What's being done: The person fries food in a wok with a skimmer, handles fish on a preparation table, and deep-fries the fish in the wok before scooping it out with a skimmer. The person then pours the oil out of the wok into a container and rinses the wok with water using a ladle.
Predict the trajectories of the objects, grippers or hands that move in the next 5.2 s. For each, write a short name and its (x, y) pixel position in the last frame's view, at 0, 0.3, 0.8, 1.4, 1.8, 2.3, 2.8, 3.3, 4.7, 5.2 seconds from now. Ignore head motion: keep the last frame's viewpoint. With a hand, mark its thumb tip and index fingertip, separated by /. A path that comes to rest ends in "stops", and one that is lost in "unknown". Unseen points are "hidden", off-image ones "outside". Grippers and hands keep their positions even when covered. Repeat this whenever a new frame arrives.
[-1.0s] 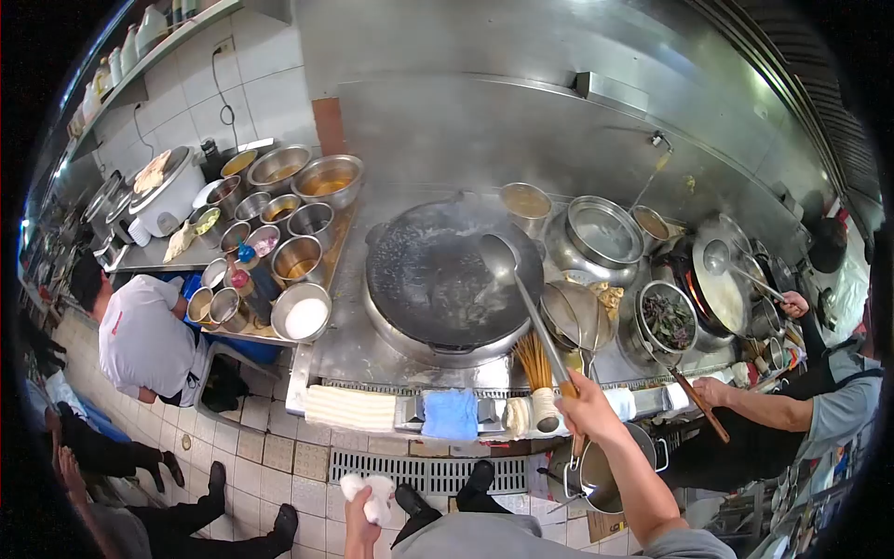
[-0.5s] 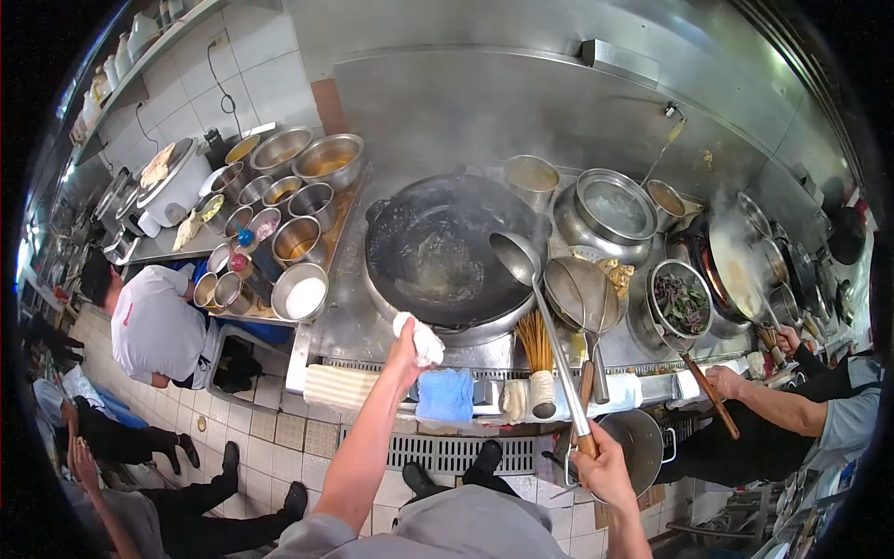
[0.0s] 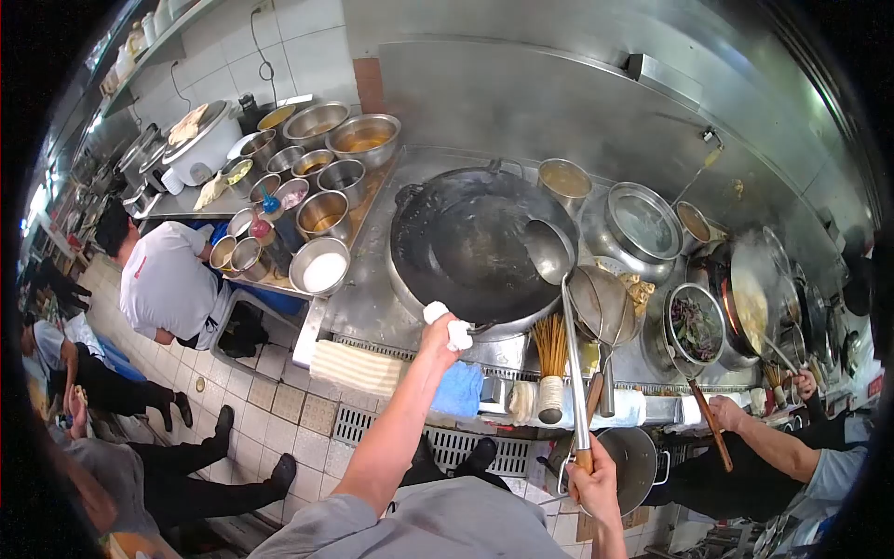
black wok: (479, 247) (484, 253) (476, 255) (464, 239) (463, 240) (484, 249) stops
long steel ladle: (568, 319) (562, 305) (531, 277) (475, 245) (457, 249) (647, 241) (644, 235) (582, 281) hidden (609, 157)
white cloth: (450, 326) (444, 345) (422, 369) (419, 374) (419, 380) (447, 336) (457, 324) (446, 335) hidden (335, 487)
left hand: (456, 318)/(454, 317) (452, 336)/(450, 335) (428, 359)/(431, 360) (421, 363)/(441, 364) (421, 374)/(444, 374) (450, 327)/(452, 325) (463, 316)/(462, 315) (455, 329)/(459, 329) unknown
right hand: (570, 469)/(579, 432) (565, 464)/(571, 435) (545, 462)/(553, 419) (507, 456)/(517, 405) (492, 454)/(509, 413) (628, 323)/(631, 316) (661, 289)/(650, 280) (648, 382)/(627, 369) unknown

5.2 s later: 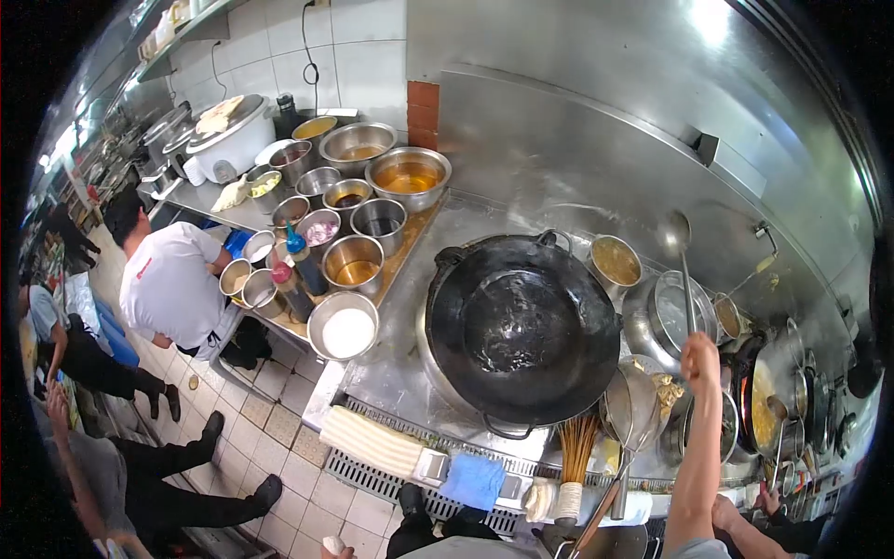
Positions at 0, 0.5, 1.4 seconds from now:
long steel ladle: (686, 275) (695, 291) (698, 360)
white cloth: (332, 545) outside outside
left hand: (347, 550)/(333, 544) outside outside
right hand: (693, 339)/(693, 345) (703, 324)/(709, 335) (706, 418)/(699, 406)

